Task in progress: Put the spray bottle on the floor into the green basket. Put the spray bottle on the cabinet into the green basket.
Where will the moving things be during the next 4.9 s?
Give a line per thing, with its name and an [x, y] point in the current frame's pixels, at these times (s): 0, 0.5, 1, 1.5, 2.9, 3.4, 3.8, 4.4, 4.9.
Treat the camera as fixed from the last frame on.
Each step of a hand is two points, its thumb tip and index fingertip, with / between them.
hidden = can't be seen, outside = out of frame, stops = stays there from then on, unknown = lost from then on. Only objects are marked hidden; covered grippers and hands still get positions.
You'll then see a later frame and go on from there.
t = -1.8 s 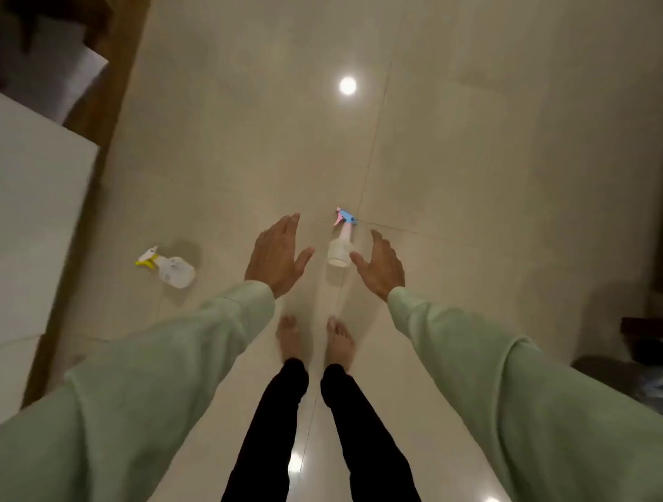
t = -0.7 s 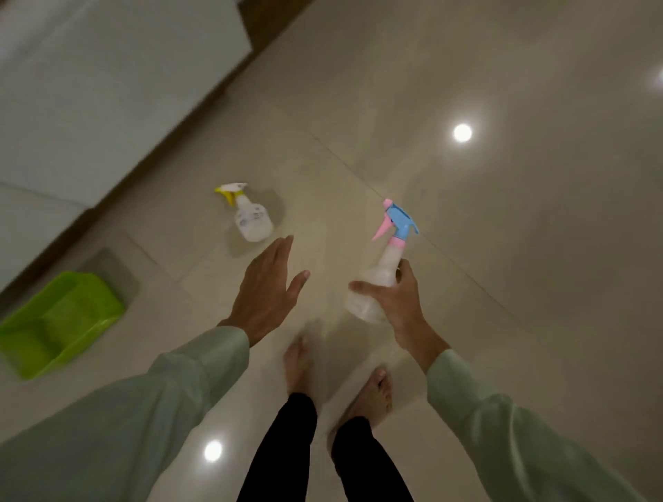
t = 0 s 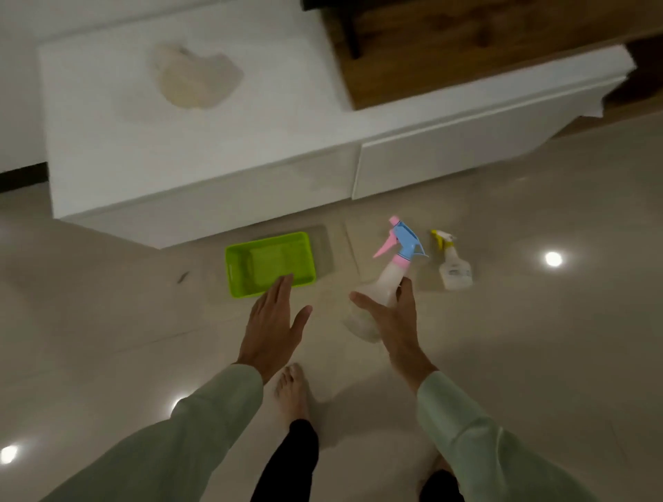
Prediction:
spray bottle with blue and pink trigger: [384, 285] [294, 250] [286, 255] stops
spray bottle with yellow and white trigger: [453, 265] [453, 265] [453, 265] [453, 265] [419, 248] [254, 275] [246, 273] [253, 279] [253, 279]
left hand: [308, 305]/[289, 272] [256, 276]/[239, 254] [265, 269]/[251, 254] [296, 283]/[286, 264] [372, 252]/[360, 231] [220, 284]/[207, 264] [216, 284]/[204, 268] [207, 289]/[191, 268] [187, 220]/[161, 187]
right hand: [352, 296]/[379, 284] [286, 252]/[298, 239] [281, 259]/[288, 250] [318, 277]/[330, 257] [410, 241]/[417, 238] [246, 275]/[252, 260] [235, 277]/[244, 268] [223, 285]/[253, 266] [227, 213]/[225, 175]

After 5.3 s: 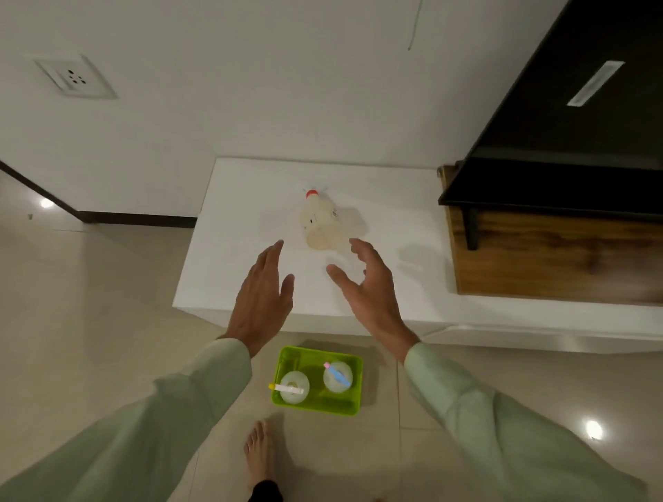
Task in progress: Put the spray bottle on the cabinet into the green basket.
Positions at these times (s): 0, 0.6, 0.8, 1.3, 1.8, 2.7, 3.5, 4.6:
spray bottle with yellow and white trigger: [293, 387] [293, 387] [293, 387] [293, 387] [293, 387] [290, 383] [295, 370] [295, 369]
spray bottle with white trigger and red collar: [320, 218] [314, 223] [314, 227] [331, 278] [340, 389] [315, 392] stops
left hand: [291, 275]/[278, 239] [260, 219]/[262, 195] [259, 223]/[263, 200] [279, 283]/[281, 254] [295, 389]/[299, 367] [298, 393]/[284, 386] [296, 368]/[293, 372] [298, 366]/[289, 360]
right hand: [330, 267]/[349, 240] [290, 208]/[312, 204] [291, 214]/[309, 211] [323, 262]/[332, 258] [328, 391]/[349, 378] [309, 396]/[317, 386] [308, 394]/[319, 389] [345, 391]/[358, 370]

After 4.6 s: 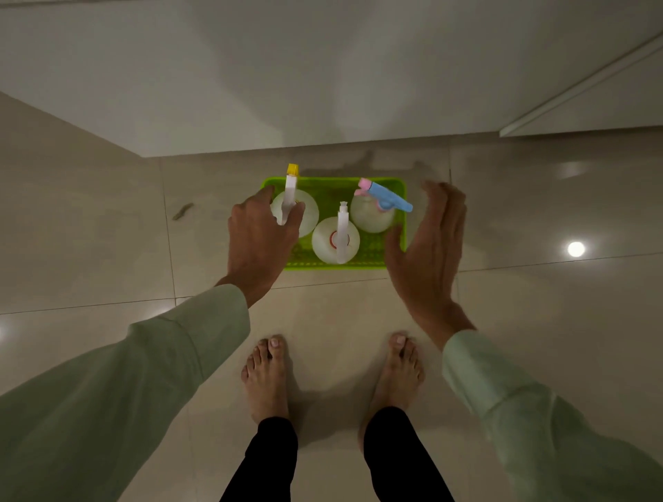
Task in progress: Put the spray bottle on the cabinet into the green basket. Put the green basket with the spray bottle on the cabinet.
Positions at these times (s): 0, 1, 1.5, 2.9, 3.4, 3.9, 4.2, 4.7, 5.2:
spray bottle with blue and pink trigger: [375, 207] [376, 209] [376, 210] [376, 210] [396, 219] [504, 76] outside outside outside
spray bottle with yellow and white trigger: [294, 210] [296, 209] [296, 210] [292, 211] [288, 217] [168, 103] outside outside outside
spray bottle with white trigger and red collar: [337, 238] [337, 238] [334, 237] [335, 239] [342, 254] [336, 201] outside outside outside
green plastic basket: [334, 223] [334, 223] [334, 223] [334, 223] [341, 233] [335, 169] outside outside outside
left hand: [301, 196]/[281, 191] [290, 197]/[283, 214] [294, 196]/[281, 214] [276, 243]/[263, 213] [254, 255]/[255, 233] [17, 242]/[62, 157] unknown
right hand: [398, 228]/[423, 186] [374, 196]/[388, 201] [322, 236]/[345, 226] [398, 242]/[397, 220] [428, 260]/[420, 235] [606, 200]/[586, 111] outside outside unknown

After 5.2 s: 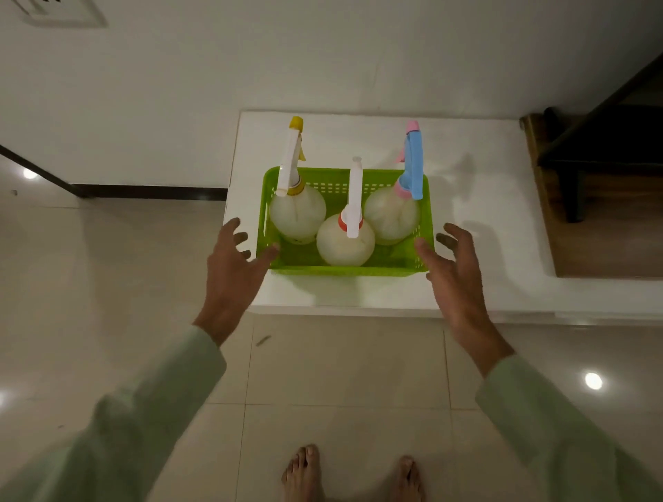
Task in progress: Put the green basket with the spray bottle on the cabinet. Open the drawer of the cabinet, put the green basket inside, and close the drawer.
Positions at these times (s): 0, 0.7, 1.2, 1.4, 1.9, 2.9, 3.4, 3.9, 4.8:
white cabinet drawer: [368, 316] [368, 316] [360, 309] [370, 327] [380, 344] [380, 399] [379, 403] [380, 411] [380, 411]
left hand: [275, 246]/[240, 218] [298, 323]/[309, 324] [295, 325]/[321, 322] [314, 356]/[316, 350] [338, 376]/[337, 347] [334, 498]/[335, 455] outside/[332, 469] [304, 321]/[291, 299] [261, 243]/[262, 216]
right hand: [420, 241]/[440, 226] [383, 315]/[367, 312] [384, 328]/[367, 325] [376, 358]/[372, 356] [383, 370]/[374, 344] [392, 501]/[376, 461] outside/[374, 474] [414, 316]/[430, 293] [428, 246]/[422, 221]

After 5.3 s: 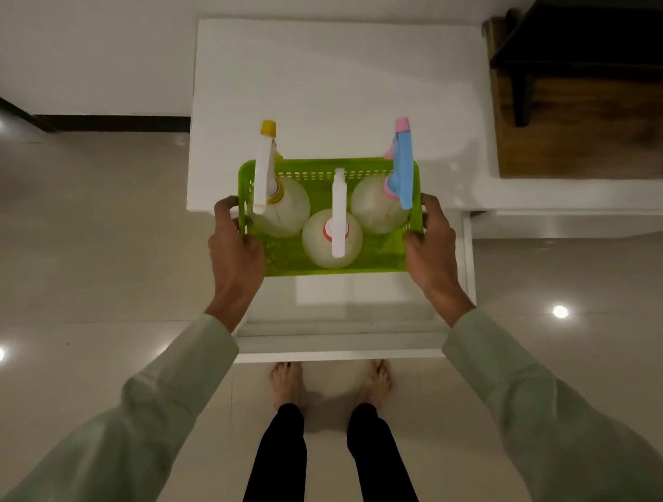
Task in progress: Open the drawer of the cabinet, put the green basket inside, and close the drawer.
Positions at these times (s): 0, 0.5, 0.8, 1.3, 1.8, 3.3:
spray bottle with blue and pink trigger: [383, 197] [380, 268] [370, 273] [369, 282] [369, 283] hidden
spray bottle with yellow and white trigger: [278, 199] [301, 268] [304, 274] [308, 281] [309, 283] hidden
spray bottle with white trigger and red collar: [334, 234] [341, 296] [338, 297] [338, 303] [339, 304] [339, 219]
green plastic basket: [330, 217] [340, 281] [337, 284] [339, 292] [339, 292] [359, 220]
white cabinet drawer: [347, 305] [347, 305] [347, 305] [347, 305] [347, 305] [344, 232]
left hand: [242, 243]/[240, 201] [275, 298]/[273, 267] [286, 299]/[282, 275] [289, 303]/[287, 279] [286, 317]/[278, 296] [308, 237]/[316, 199]
right hand: [417, 240]/[409, 196] [407, 299]/[402, 278] [393, 291]/[390, 279] [380, 290]/[388, 287] [394, 313]/[397, 296] [382, 237]/[365, 191]

